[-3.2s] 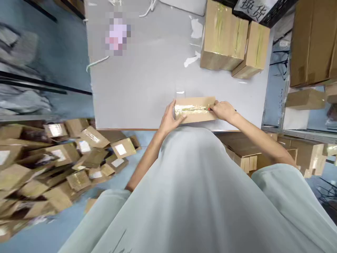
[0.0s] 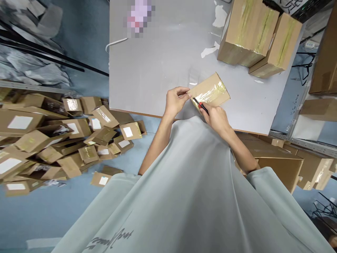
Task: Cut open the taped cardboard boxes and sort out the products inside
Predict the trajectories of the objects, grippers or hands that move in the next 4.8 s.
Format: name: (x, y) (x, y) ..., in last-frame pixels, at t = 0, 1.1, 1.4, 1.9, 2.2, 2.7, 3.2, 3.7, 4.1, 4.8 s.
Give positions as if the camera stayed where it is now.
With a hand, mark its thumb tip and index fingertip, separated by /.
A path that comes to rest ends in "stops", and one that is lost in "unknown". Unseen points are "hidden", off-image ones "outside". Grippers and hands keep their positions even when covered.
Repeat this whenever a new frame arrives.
small taped cardboard box: (209, 93) (208, 94) (209, 95) (207, 94) (205, 92) (204, 92) (206, 92) (203, 94) (193, 99) (204, 103)
red and black utility knife: (202, 107) (201, 112) (200, 113) (229, 104) (227, 98) (225, 94) (225, 93) (228, 106) (220, 105) (223, 101)
left hand: (191, 95)/(189, 91) (190, 95)/(189, 92) (190, 94)/(189, 91) (215, 95)/(215, 86) (221, 101)/(221, 92) (225, 106)/(223, 93) (225, 107)/(223, 94) (217, 111)/(217, 94) (195, 113)/(191, 98) (192, 107)/(189, 99)

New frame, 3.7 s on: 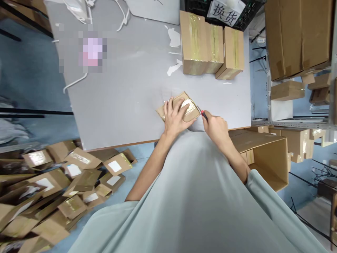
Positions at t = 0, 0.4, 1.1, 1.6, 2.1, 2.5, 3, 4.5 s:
small taped cardboard box: (178, 110) (171, 117) (183, 117) (185, 115) (184, 114) (186, 116) (185, 114) (190, 111)
red and black utility knife: (204, 115) (199, 114) (199, 111) (178, 118) (175, 118) (198, 115) (214, 113) (210, 105)
left hand: (197, 121)/(191, 106) (176, 129)/(168, 116) (172, 125)/(167, 117) (172, 125)/(166, 115) (171, 124)/(166, 115) (171, 124)/(166, 115) (170, 115)/(163, 112) (173, 114)/(174, 115)
right hand: (206, 116)/(206, 113) (192, 110)/(196, 114) (197, 114)/(196, 110) (175, 121)/(178, 117) (174, 120)/(177, 118) (195, 115)/(194, 117) (208, 113)/(207, 114) (204, 109)/(205, 107)

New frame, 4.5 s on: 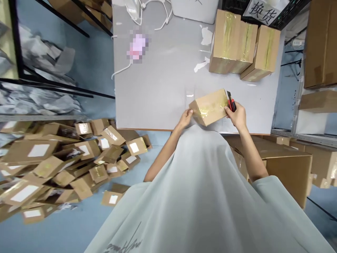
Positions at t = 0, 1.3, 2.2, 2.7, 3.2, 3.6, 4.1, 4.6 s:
red and black utility knife: (231, 103) (200, 114) (207, 125) (206, 123) (222, 119) (235, 115) (229, 108) (229, 105)
left hand: (192, 108)/(192, 109) (197, 103)/(195, 101) (196, 105)/(196, 103) (197, 103)/(196, 102) (197, 103)/(196, 102) (218, 112)/(217, 101) (220, 121)/(225, 107) (219, 121)/(225, 108)
right hand: (224, 106)/(225, 106) (205, 119)/(204, 116) (212, 128)/(207, 129) (208, 128)/(208, 123) unknown

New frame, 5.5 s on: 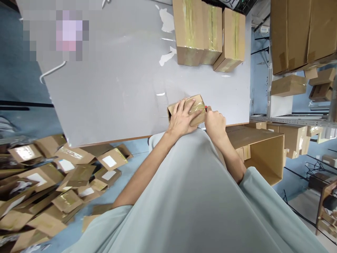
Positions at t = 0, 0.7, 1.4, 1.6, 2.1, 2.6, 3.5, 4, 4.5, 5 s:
small taped cardboard box: (187, 112) (188, 106) (191, 109) (189, 109) (161, 116) (165, 107) (167, 110) (168, 106) (170, 114) (165, 118)
red and black utility knife: (207, 109) (207, 106) (211, 117) (221, 111) (193, 112) (193, 105) (208, 110) stops
left hand: (196, 125)/(203, 110) (197, 123)/(202, 109) (199, 124)/(201, 108) (197, 125)/(198, 103) (156, 133)/(146, 111) (145, 108)/(146, 103) (147, 121)/(143, 113) (161, 127)/(166, 116) (152, 119)/(144, 113) (171, 111)/(174, 102)
right hand: (208, 113)/(208, 112) (208, 112)/(208, 110) (212, 122)/(212, 119) (217, 113)/(216, 110) (188, 106)/(190, 111) (191, 105)/(190, 105) (191, 100)/(191, 100) (178, 110)/(174, 99) (197, 111)/(196, 107) (186, 116)/(182, 108)

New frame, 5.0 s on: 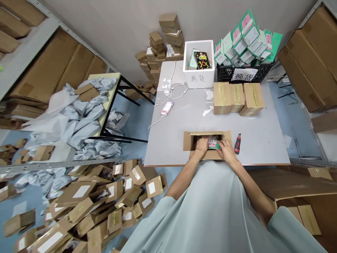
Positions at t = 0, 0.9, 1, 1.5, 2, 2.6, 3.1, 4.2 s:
clear plastic cushioning wrap: (210, 143) (166, 138) (166, 140) (176, 136) stops
green and pink product box: (213, 145) (213, 145) (213, 145) (213, 145) (205, 146) (203, 143) (202, 136) (193, 132)
left hand: (207, 145)/(210, 138) (164, 144)/(163, 138) (165, 145)/(164, 138) (182, 142)/(183, 136) (200, 148)/(203, 139) (195, 148)/(197, 131) (194, 127)/(191, 107) (189, 113)/(188, 111)
right hand: (218, 149)/(216, 142) (178, 139)/(175, 135) (179, 139)/(177, 137) (215, 146)/(213, 144) (212, 145)/(208, 139) (212, 146)/(206, 134) (208, 138)/(209, 124) (207, 148)/(208, 137)

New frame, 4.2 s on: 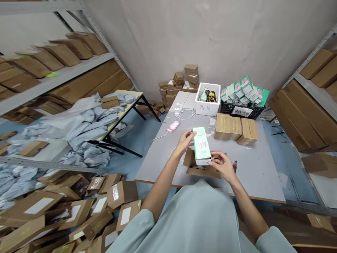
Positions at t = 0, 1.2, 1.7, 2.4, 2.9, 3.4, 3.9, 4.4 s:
green and pink product box: (202, 145) (214, 145) (210, 150) (214, 149) (218, 141) (217, 142) (222, 152) (227, 150)
left hand: (198, 132)/(196, 132) (199, 150)/(199, 153) unknown
right hand: (208, 163)/(210, 155) (216, 162)/(215, 162) (210, 170)/(206, 171) (220, 158)/(217, 152) (222, 138)/(219, 140) (217, 139)/(215, 140) (215, 142)/(215, 139) (220, 140)/(218, 137)

